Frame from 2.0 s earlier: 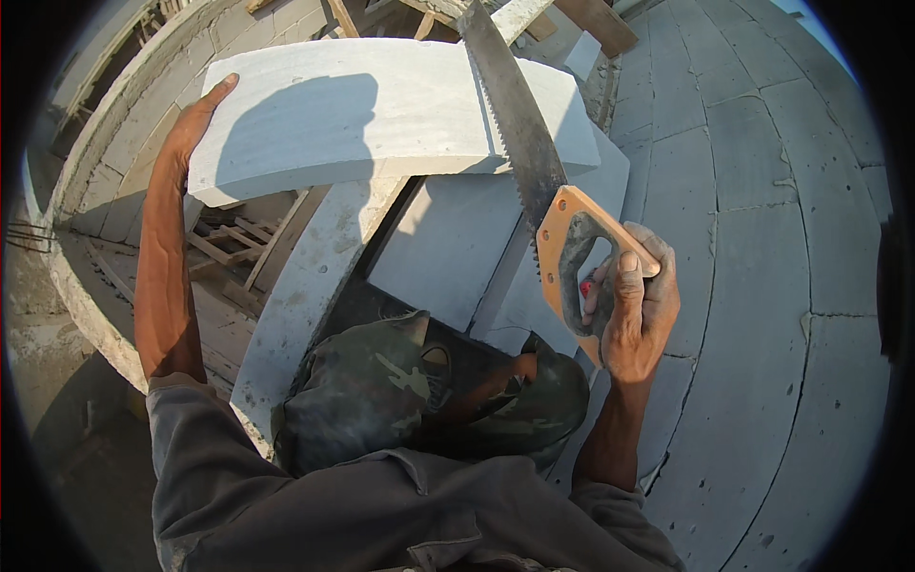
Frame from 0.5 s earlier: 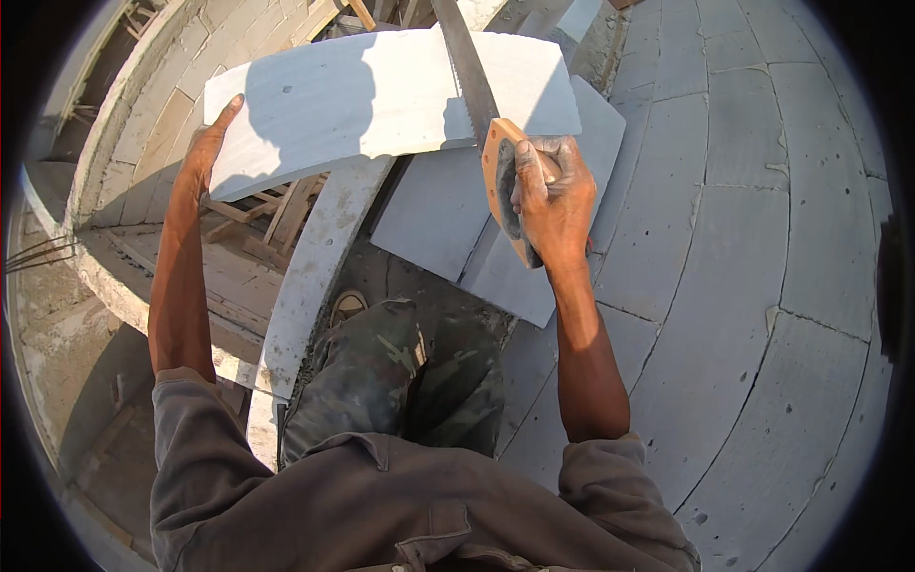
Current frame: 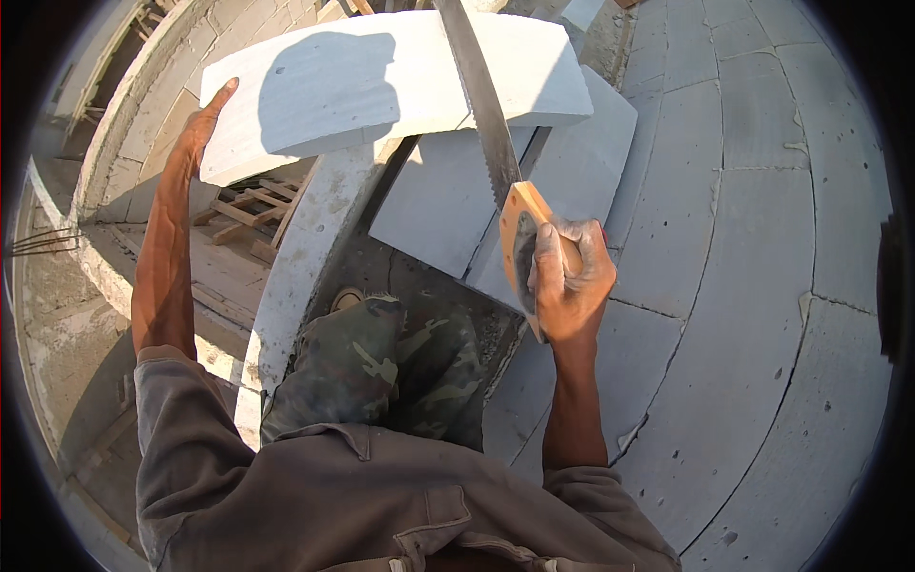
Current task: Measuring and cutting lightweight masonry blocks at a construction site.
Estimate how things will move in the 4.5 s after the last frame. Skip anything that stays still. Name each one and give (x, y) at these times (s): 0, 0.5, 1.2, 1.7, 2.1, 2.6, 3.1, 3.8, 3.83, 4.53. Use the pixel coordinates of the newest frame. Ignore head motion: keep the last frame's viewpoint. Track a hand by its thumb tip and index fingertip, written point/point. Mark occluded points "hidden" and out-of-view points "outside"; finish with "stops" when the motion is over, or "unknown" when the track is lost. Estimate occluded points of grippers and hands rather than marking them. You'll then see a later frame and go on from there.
hand saw with orange handle: (506, 179) (492, 127) (495, 178) (491, 125) (494, 131) (486, 189) (491, 215) (480, 173) (489, 186) (483, 131)
left hand: (236, 84)/(228, 110) (247, 80)/(245, 106) (246, 83)/(236, 105) (251, 77)/(251, 101) (249, 78)/(247, 102) (239, 83)/(240, 105) (230, 90)/(227, 108) (235, 87)/(237, 109) stops
right hand: (545, 231)/(551, 238) (520, 176)/(530, 179) (531, 242)/(539, 245) (518, 187)/(527, 189) (520, 188)/(531, 197) (507, 246)/(517, 251) (517, 275)/(529, 283) (508, 203)/(519, 207) (515, 220)/(524, 224) (510, 191)/(523, 197)

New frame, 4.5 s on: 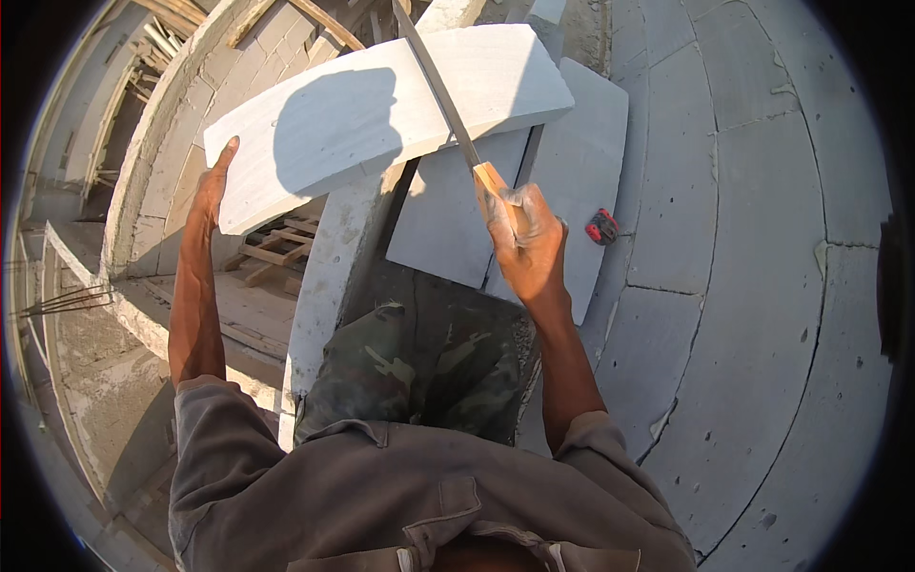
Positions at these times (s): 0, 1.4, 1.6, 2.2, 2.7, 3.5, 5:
hand saw with orange handle: (465, 143) (510, 177) (503, 203) (478, 116) (488, 162) (476, 117) (501, 118)
long white masonry block: (383, 112) (391, 105) (385, 106) (400, 97) (388, 100) (401, 101) (408, 101)
left hand: (236, 139)/(239, 161) (246, 134)/(253, 152) (242, 137)/(243, 144) (246, 123)/(245, 142) (245, 116)/(249, 137) (247, 126)/(249, 141) (253, 123)/(257, 135)
right hand: (502, 198)/(516, 200) (547, 243)/(557, 238) (526, 286)/(539, 277) (486, 195)/(493, 188) (516, 241)/(522, 234) (502, 209)/(506, 201) (502, 192)/(510, 185)

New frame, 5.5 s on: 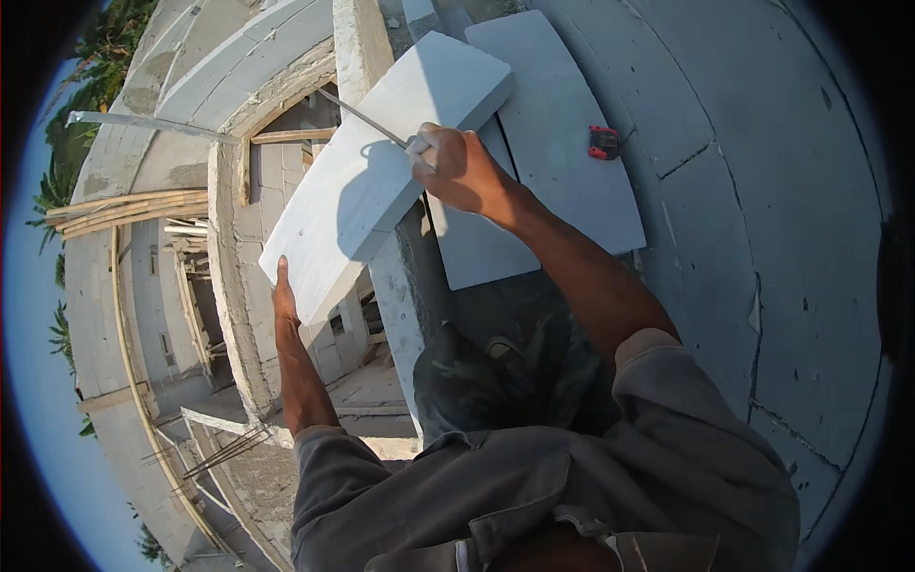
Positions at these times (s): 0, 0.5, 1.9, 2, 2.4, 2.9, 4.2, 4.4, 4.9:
hand saw with orange handle: (393, 139) (426, 188) (428, 162) (434, 181) (436, 168) (472, 191) (480, 207) (462, 165) (449, 149)
left hand: (285, 259)/(298, 264) (281, 265)/(293, 273) (282, 260)/(295, 267) (276, 264)/(290, 272) (282, 261)/(299, 266) (284, 253)/(299, 260) (279, 249)/(292, 257) (287, 241)/(303, 246) (276, 240)/(285, 246)
right hand: (435, 183)/(444, 172) (494, 241)/(504, 230) (476, 210)/(487, 185) (505, 238)/(515, 214) (503, 216)/(509, 194) (544, 263)/(554, 236) (528, 258)/(541, 233) (503, 213)/(518, 194) (481, 205)/(497, 186)

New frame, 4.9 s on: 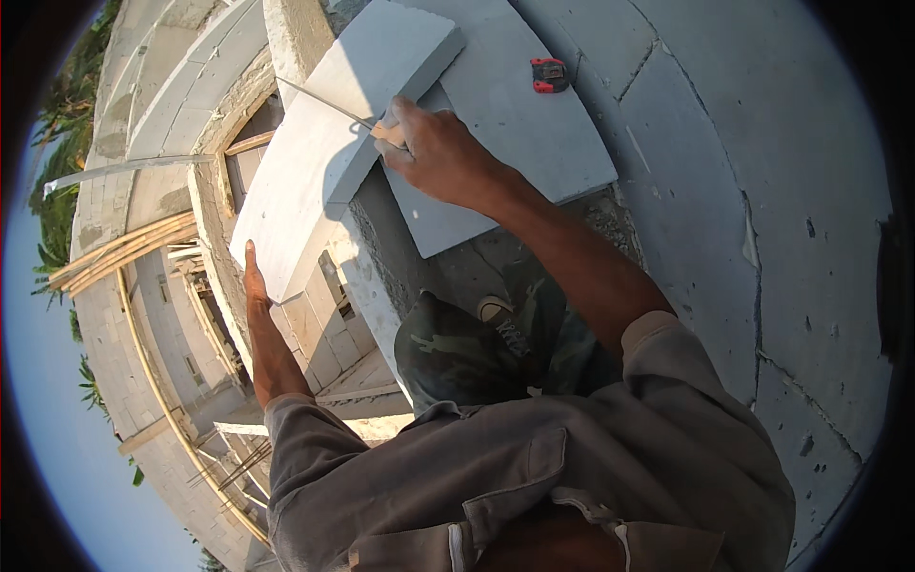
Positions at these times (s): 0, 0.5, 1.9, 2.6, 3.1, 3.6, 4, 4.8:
hand saw with orange handle: (357, 120) (377, 161) (427, 191) (367, 142) (407, 181) (450, 198) (453, 199) (442, 139)
long white masonry block: (332, 133) (336, 152) (341, 153) (346, 151) (337, 154) (347, 147) (342, 152) (325, 131)
right hand: (403, 168)/(419, 144) (444, 209)/(458, 189) (485, 244)/(492, 221) (408, 178)/(418, 162) (466, 232)/(472, 218) (501, 260)/(508, 245) (508, 254)/(511, 240) (501, 217)/(505, 177)

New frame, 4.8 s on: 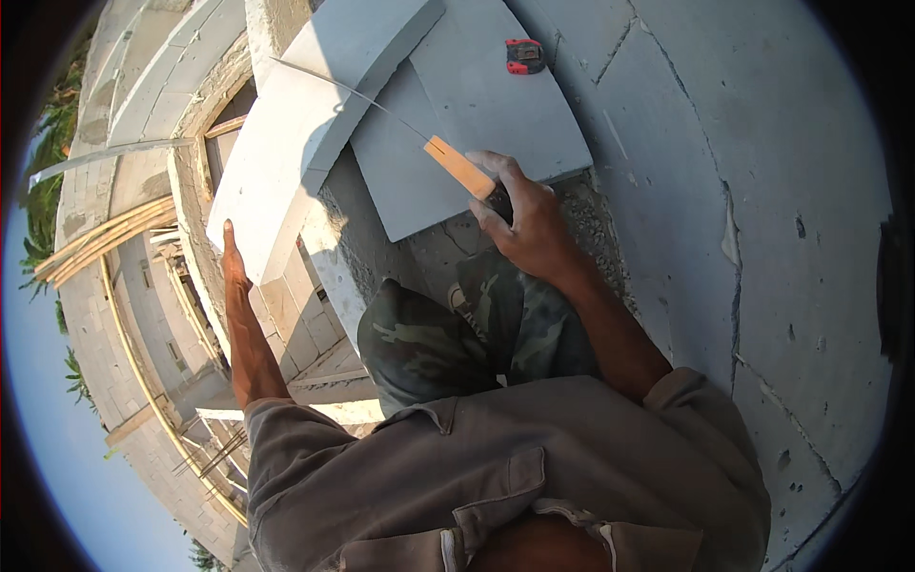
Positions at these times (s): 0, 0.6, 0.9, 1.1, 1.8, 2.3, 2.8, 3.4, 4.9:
hand saw with orange handle: (403, 123) (389, 125) (409, 146) (382, 136) (307, 80) (333, 115) (381, 139) (343, 83) (403, 155)
long white masonry block: (303, 114) (298, 120) (304, 117) (307, 118) (332, 104) (317, 123) (320, 123) (336, 107) (319, 113)
left hand: (227, 229)/(242, 231) (223, 225)/(235, 233) (218, 219)/(225, 227) (218, 215)/(224, 225) (233, 195)/(240, 208) (232, 200)/(244, 211) (232, 210)/(244, 218) (231, 193)/(246, 203) (226, 205)/(236, 216)
right hand: (463, 201)/(469, 161) (464, 186)/(484, 159) (475, 225)/(490, 196) (448, 217)/(461, 189) (355, 104)/(378, 92) (388, 116)/(410, 116) (432, 157)/(448, 156) (375, 92)/(402, 93) (440, 173)/(450, 162)

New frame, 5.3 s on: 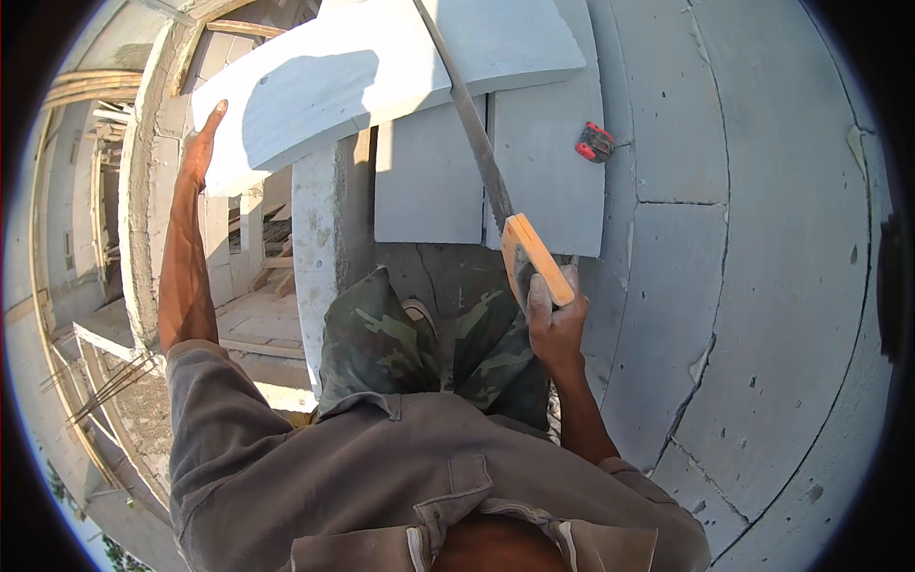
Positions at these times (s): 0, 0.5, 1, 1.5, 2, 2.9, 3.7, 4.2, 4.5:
hand saw with orange handle: (488, 169) (476, 103) (457, 44) (444, 85) (494, 157) (492, 168) (499, 189) (493, 147) (498, 184)
right hand: (532, 264)/(539, 266) (499, 178)/(515, 185) (478, 96)/(496, 99) (466, 151)/(483, 153) (531, 262)/(538, 252) (524, 266)/(533, 257) (531, 298)/(537, 290) (512, 228)/(516, 232) (531, 288)/(535, 264)

